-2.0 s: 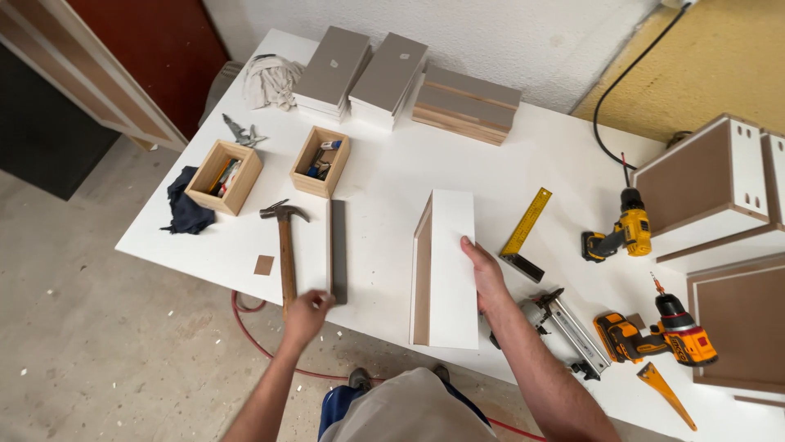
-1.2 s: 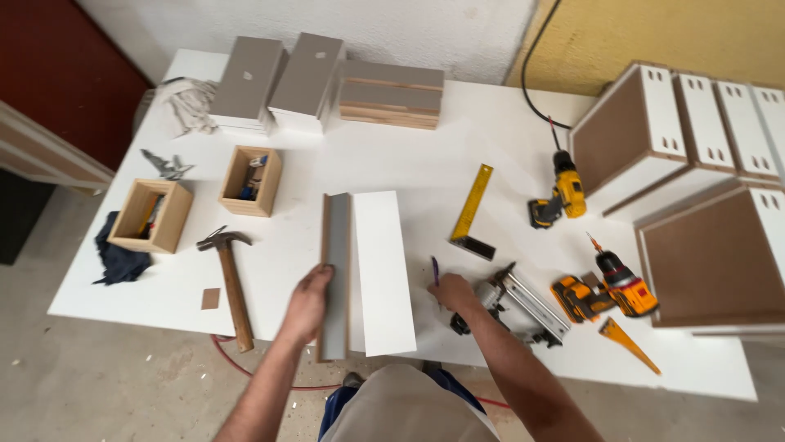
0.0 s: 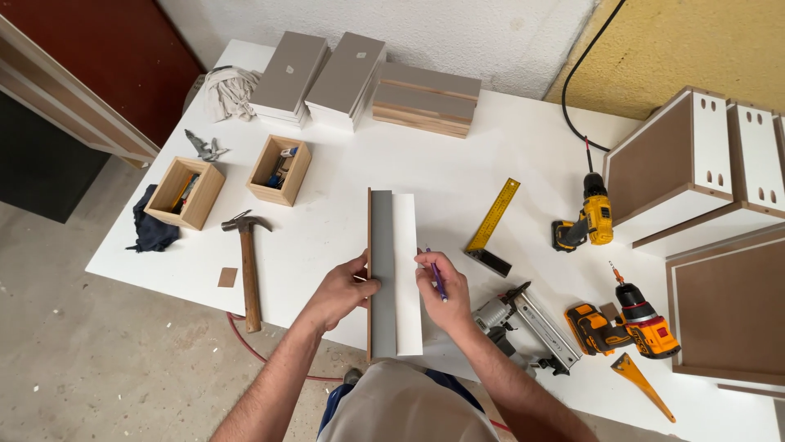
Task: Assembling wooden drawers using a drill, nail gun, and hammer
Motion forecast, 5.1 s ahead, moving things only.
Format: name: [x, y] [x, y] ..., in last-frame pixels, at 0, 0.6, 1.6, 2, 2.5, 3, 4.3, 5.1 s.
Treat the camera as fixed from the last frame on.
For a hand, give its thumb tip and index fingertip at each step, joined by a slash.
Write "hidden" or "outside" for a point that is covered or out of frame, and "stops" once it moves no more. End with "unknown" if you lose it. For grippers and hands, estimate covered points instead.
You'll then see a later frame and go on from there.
white wooden drawer: [406, 273] [406, 273] [406, 273] [406, 273] [406, 273] [393, 275] [404, 243] [400, 252]
grey L-shaped marking jig: [381, 273] [380, 272] [379, 272] [377, 270] [379, 268] [320, 277] [311, 293] [311, 293]
purple pencil: [437, 277] [435, 229] [420, 236] [426, 328] [432, 345] [431, 247] hidden [456, 229]
left hand: [382, 286]/[369, 259] [394, 279]/[371, 250] [391, 279]/[367, 250] [395, 278]/[370, 249] [389, 275]/[368, 250] [315, 272]/[318, 268] [404, 193]/[393, 167] [389, 335]/[376, 324]
right hand: [421, 274]/[419, 263] [421, 216]/[419, 206] [400, 234]/[396, 232] [407, 332]/[401, 328] [411, 346]/[409, 348] [410, 261]/[413, 268] [435, 318]/[426, 289] [421, 243]/[418, 231]

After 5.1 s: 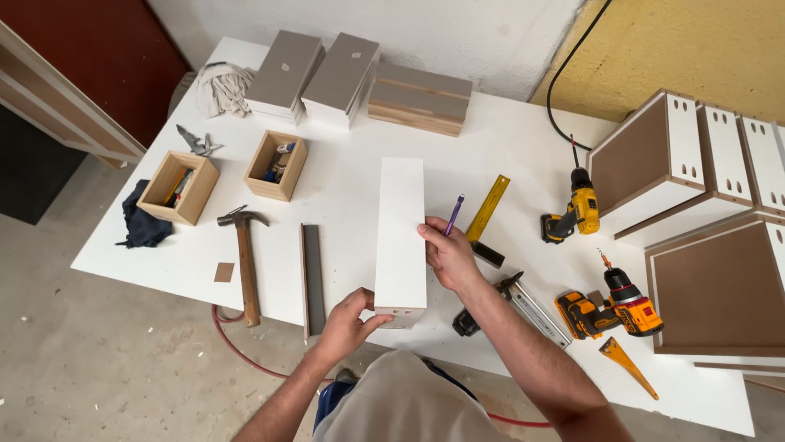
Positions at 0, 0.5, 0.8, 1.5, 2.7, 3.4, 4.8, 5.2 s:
grey L-shaped marking jig: [312, 281] [312, 281] [310, 278] [376, 253] [386, 244] stops
purple pencil: [454, 216] [446, 233] [440, 235] [439, 236] [434, 235] [457, 215] [430, 256] [434, 321]
left hand: [390, 319]/[377, 309] [373, 324]/[362, 308] [308, 274]/[297, 277] [370, 235]/[363, 224] [377, 240]/[366, 221] [380, 240]/[359, 218] [380, 240]/[367, 219] [382, 237]/[366, 211]
right hand: [420, 229]/[417, 219] [415, 246]/[412, 236] [414, 248]/[412, 238] [415, 248]/[413, 240] [413, 248]/[414, 240] [440, 223]/[431, 224] [402, 248]/[397, 251] [408, 313]/[406, 318]

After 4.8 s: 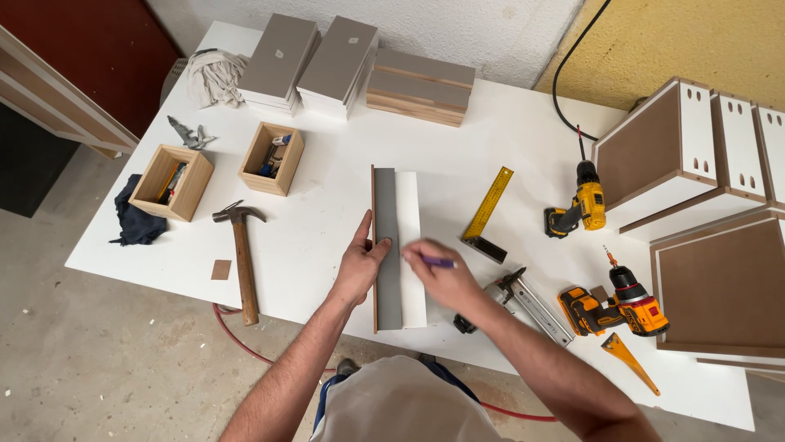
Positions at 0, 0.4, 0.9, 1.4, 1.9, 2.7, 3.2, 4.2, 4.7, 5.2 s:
white wooden drawer: [410, 246] [410, 246] [410, 246] [410, 246] [410, 246] [410, 246] [396, 278] [396, 281] [394, 281] [390, 278]
grey L-shaped marking jig: [386, 249] [386, 248] [380, 246] [311, 263] [319, 268] [321, 295] stops
purple pencil: [435, 260] [440, 329] [458, 250] [452, 257] [456, 263] stops
orange scraper: [628, 360] [628, 360] [628, 360] [628, 360] [630, 350] [470, 407] [393, 372] [396, 367] [402, 395] [397, 372]
left hand: [384, 243]/[369, 219] [386, 241]/[368, 212] [375, 233]/[366, 214] [302, 256]/[295, 243] [308, 262]/[297, 244] [409, 281]/[453, 243] [371, 276]/[420, 290] [373, 280]/[416, 300] stops
right hand: [407, 252]/[401, 256] [414, 322]/[412, 326] [445, 265]/[454, 285] [460, 255]/[465, 260] [618, 375]/[628, 353] [478, 401]/[458, 402] [400, 366]/[390, 367] [399, 360]/[393, 362] [389, 398]/[404, 390] [391, 371]/[386, 360]

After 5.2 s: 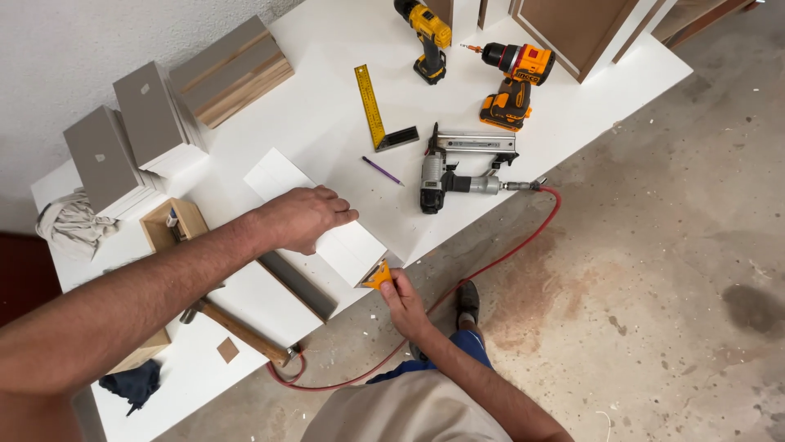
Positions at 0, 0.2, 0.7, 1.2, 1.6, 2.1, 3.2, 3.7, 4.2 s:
orange scraper: [380, 277] [383, 281] [381, 275] [409, 293] [403, 284] [405, 283] [379, 272] [547, 193] [563, 99]
left hand: [309, 240]/[351, 217] [310, 245]/[352, 217] [309, 247]/[350, 218] [312, 238]/[356, 214] [311, 236]/[354, 216] [312, 233]/[354, 216] [308, 240]/[352, 217] [307, 251]/[308, 193] [349, 181]/[271, 195]
right hand: [389, 284]/[380, 282] [391, 281]/[382, 278] [392, 280]/[386, 276] [411, 285]/[399, 298] [406, 278]/[392, 290] [406, 278]/[392, 290] [394, 276]/[385, 285] [547, 205]/[553, 199] [557, 112]/[574, 115]

